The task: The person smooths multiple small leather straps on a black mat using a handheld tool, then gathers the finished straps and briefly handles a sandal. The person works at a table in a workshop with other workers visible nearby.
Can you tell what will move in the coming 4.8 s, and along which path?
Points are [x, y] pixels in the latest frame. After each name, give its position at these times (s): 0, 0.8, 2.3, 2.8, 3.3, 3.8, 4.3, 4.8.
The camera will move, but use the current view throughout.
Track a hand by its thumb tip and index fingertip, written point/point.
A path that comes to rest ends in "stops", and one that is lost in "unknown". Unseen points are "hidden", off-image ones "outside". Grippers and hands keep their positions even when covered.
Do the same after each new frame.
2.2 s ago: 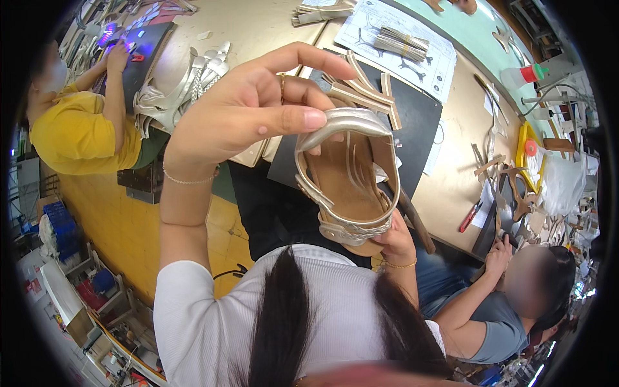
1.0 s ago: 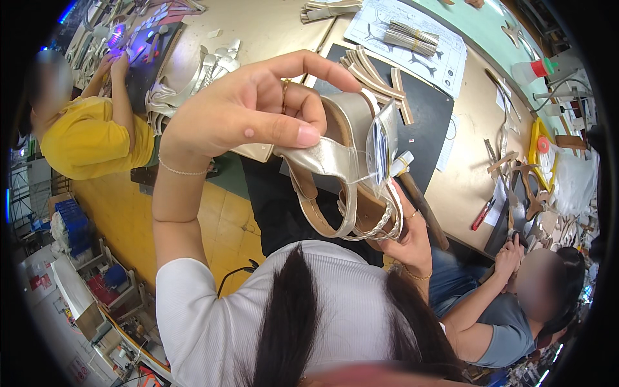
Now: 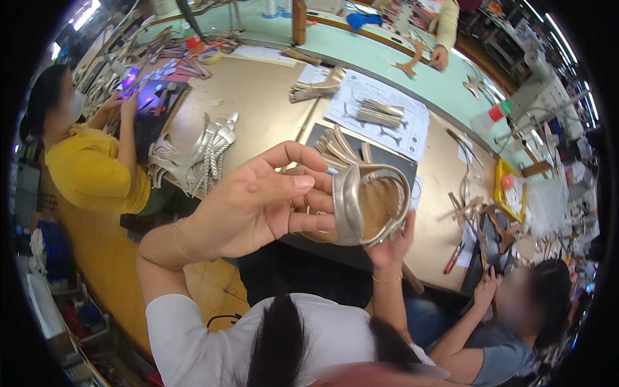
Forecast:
metallic gold sandal with braided straps: [360, 205] [383, 200] [410, 209] [402, 207] [395, 209] [400, 225] [393, 228] [396, 230]
left hand: [300, 181]/[313, 169] [339, 205]/[344, 160] [388, 233]/[405, 177] [380, 237]/[384, 196] [384, 247]/[392, 214] [403, 244]/[402, 230] [382, 270]/[382, 263] [368, 292]/[376, 285]
right hand: [411, 209]/[390, 184] [444, 172]/[420, 151] [432, 174]/[414, 150] [433, 161]/[407, 149] [422, 153]/[404, 151] [409, 171]/[389, 163] [404, 164]/[389, 162] [425, 154]/[406, 148]

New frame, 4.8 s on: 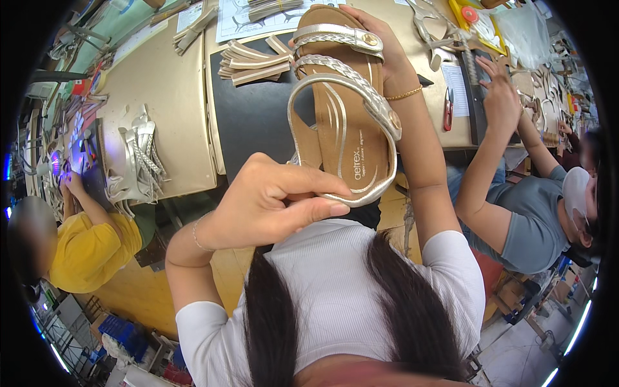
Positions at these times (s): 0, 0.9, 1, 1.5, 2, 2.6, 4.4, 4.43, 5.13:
metallic gold sandal with braided straps: [343, 108] [337, 105] [335, 103] [325, 109] [320, 117] [317, 117] [338, 135] [338, 135] [322, 137]
left hand: [338, 207]/[346, 192] [307, 211]/[305, 194] [308, 206]/[305, 183] [312, 168]/[311, 177] [305, 157]/[300, 185] [315, 166]/[317, 169] [264, 170]/[269, 170] [266, 166]/[270, 167] [291, 120]/[291, 100]
right hand: [341, 9]/[312, 14] [358, 4]/[334, 3] [357, 3]/outside [344, 4]/outside [331, 23]/[309, 25] [331, 26]/[313, 23] [381, 43]/[330, 26] [381, 43]/[330, 26] [346, 49]/[312, 42]

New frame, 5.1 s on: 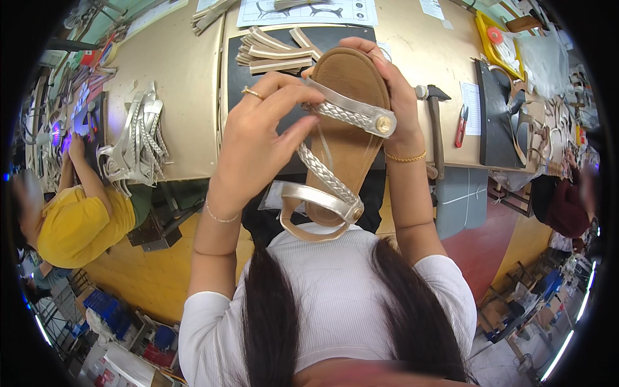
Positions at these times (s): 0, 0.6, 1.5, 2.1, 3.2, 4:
metallic gold sandal with braided straps: [340, 140] [308, 157] [316, 135] [309, 130] [135, 125] [160, 41]
left hand: [311, 119]/[315, 98] [293, 98]/[295, 92] [315, 216]/[312, 159] [288, 173]/[282, 163] [129, 83]/[115, 56] [198, 68]/[200, 53]
right hand: [377, 54]/[342, 41] [331, 64]/[308, 67] [341, 57]/[322, 57] [354, 51]/[336, 47] [346, 84]/[323, 88] [330, 137]/[320, 150]

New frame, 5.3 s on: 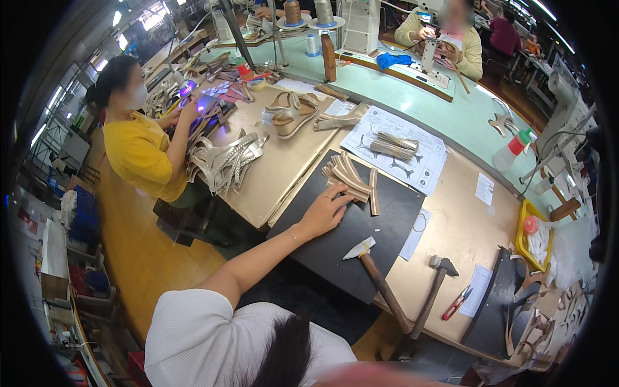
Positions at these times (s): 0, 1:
right hand: [366, 335]/[370, 338] [359, 331]/[357, 328]

